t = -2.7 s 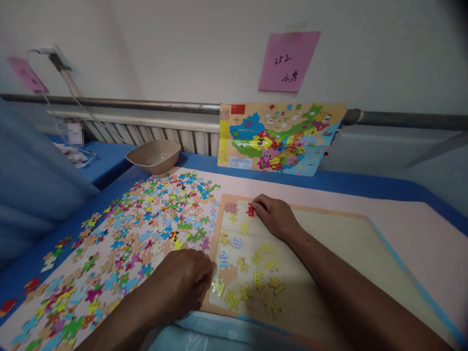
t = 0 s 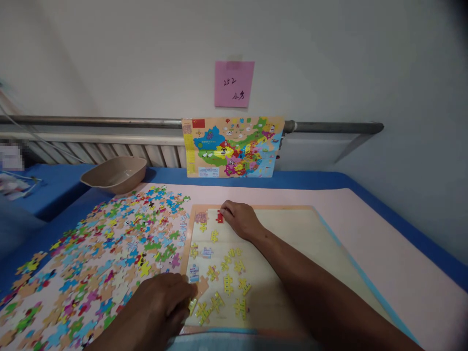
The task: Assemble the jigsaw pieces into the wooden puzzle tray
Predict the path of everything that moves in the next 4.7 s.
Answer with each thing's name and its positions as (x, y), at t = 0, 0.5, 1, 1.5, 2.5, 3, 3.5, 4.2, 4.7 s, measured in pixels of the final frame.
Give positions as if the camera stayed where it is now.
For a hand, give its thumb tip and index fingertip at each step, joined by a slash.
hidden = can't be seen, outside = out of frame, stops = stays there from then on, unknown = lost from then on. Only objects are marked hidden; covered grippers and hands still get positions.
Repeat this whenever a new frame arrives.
yellow jigsaw piece: (239, 266) (239, 266) (239, 266) (239, 266) (239, 266) (239, 266) (242, 268) (223, 257) (192, 245)
left hand: (180, 304)/(189, 312) (178, 307)/(181, 314) (176, 311)/(182, 314) (177, 309)/(182, 314) (195, 303)/(185, 311) (233, 263)/(239, 270) (235, 261)/(237, 267) (217, 255)/(213, 253) (187, 248)/(185, 246)
right hand: (223, 209)/(223, 215) (223, 210)/(222, 214) (223, 209)/(222, 214) (222, 210)/(222, 214) (222, 209)/(222, 214) (221, 210)/(221, 213) (222, 210)/(221, 213) (223, 209)/(222, 214) (203, 220)/(202, 225)

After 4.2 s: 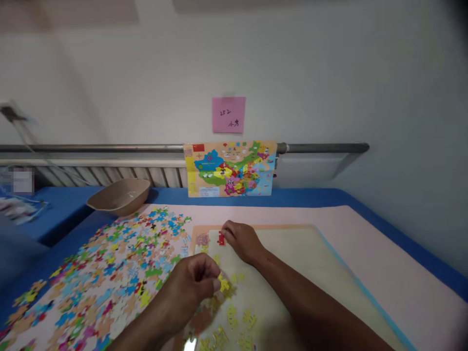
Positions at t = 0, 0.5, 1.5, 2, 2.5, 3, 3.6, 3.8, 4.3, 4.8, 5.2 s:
yellow jigsaw piece: (224, 284) (195, 270) (193, 268) (193, 267) (194, 268) (193, 267) (194, 266) (194, 266) (189, 265) (198, 247) (200, 247)
left hand: (218, 282)/(214, 280) (188, 274)/(186, 272) (186, 271)/(186, 270) (187, 270)/(185, 270) (188, 270)/(185, 270) (188, 269)/(186, 270) (190, 266)/(187, 272) (188, 268)/(184, 270) (182, 266)/(181, 267) (189, 254)/(192, 249) (189, 252)/(194, 247)
right hand: (223, 230)/(223, 235) (203, 244)/(203, 249) (199, 272)/(192, 265) (198, 272)/(193, 264) (198, 272)/(193, 266) (199, 271)/(193, 265) (196, 268)/(197, 264) (199, 256)/(200, 253) (216, 232)/(216, 236) (210, 244)/(204, 248) (209, 247)/(207, 252)

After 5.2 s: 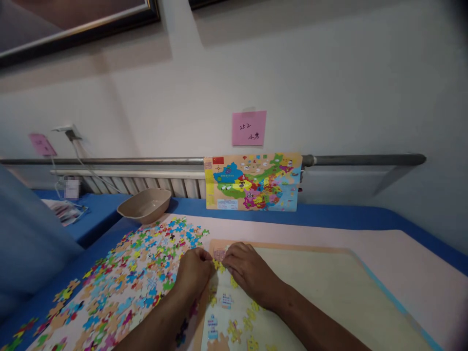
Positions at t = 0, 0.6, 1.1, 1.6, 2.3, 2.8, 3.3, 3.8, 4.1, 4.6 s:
left hand: (206, 269)/(211, 264) (208, 267)/(212, 265) (206, 264)/(211, 274) (208, 273)/(218, 276) (210, 276)/(216, 280) (209, 276)/(217, 278) (209, 278)/(219, 275) (208, 270)/(215, 276) stops

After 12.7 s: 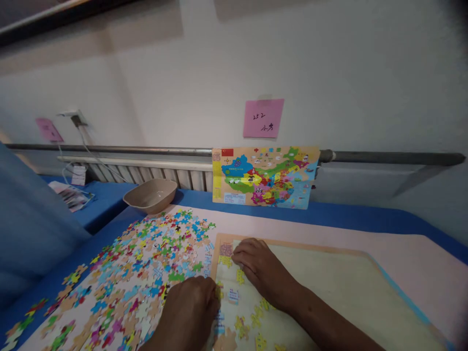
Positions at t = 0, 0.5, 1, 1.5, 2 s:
left hand: (207, 298)/(209, 308) (211, 296)/(215, 296) (212, 280)/(219, 284) (210, 279)/(212, 285) (212, 283)/(212, 286)
right hand: (237, 259)/(232, 266) (237, 264)/(230, 266) (240, 266)/(229, 270) (241, 261)/(232, 263) (253, 242)/(244, 244)

